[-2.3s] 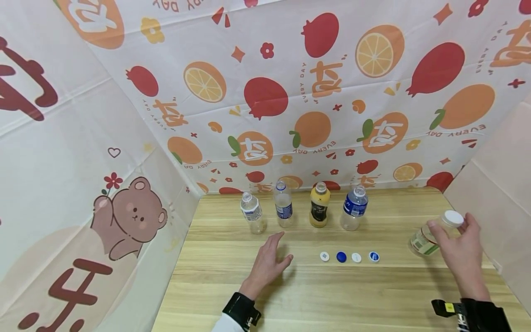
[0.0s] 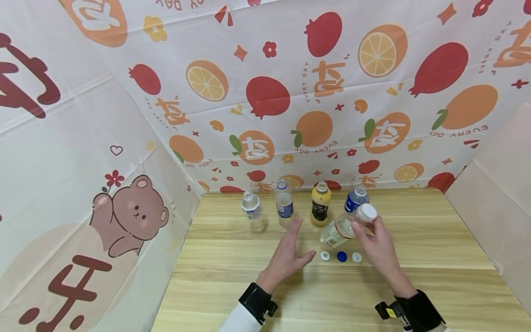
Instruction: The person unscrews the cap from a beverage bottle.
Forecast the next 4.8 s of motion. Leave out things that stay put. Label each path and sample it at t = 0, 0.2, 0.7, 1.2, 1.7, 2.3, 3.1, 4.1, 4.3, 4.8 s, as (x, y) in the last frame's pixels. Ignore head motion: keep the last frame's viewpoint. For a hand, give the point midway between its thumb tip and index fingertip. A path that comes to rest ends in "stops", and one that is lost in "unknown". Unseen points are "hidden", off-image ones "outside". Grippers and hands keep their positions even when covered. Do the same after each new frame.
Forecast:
clear bottle with pale green label: (343, 230) (331, 231) (319, 235) (315, 234) (312, 236) (309, 238) stops
wide white bottle cap: (367, 213) (353, 213) (337, 218) (333, 219) (333, 224) (332, 226) (327, 224) stops
right hand: (360, 220) (346, 220) (328, 225) (324, 226) (329, 223) (328, 224) (322, 222) (321, 226) (320, 226) (323, 222)

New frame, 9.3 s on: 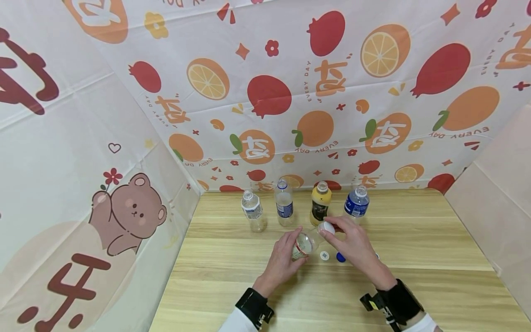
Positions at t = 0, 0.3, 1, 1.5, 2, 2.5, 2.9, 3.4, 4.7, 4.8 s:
wide white bottle cap: (328, 228) (327, 228) (326, 229) (327, 227) (328, 227) (328, 228) (328, 229) (331, 225) (386, 239) (388, 241)
right hand: (323, 229) (322, 229) (322, 229) (322, 227) (322, 228) (322, 229) (322, 229) (326, 226) (383, 240) (385, 243)

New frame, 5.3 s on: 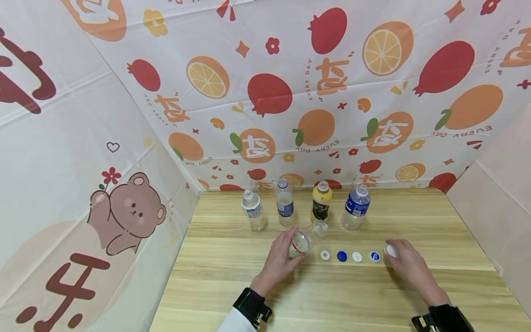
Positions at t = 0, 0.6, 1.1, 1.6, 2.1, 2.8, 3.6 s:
clear bottle with pale green label: (304, 240) (303, 240) (302, 240) (301, 240) (299, 239) (299, 230) (300, 227)
left hand: (300, 246) (299, 246) (299, 246) (299, 247) (297, 244) (299, 234) (301, 229)

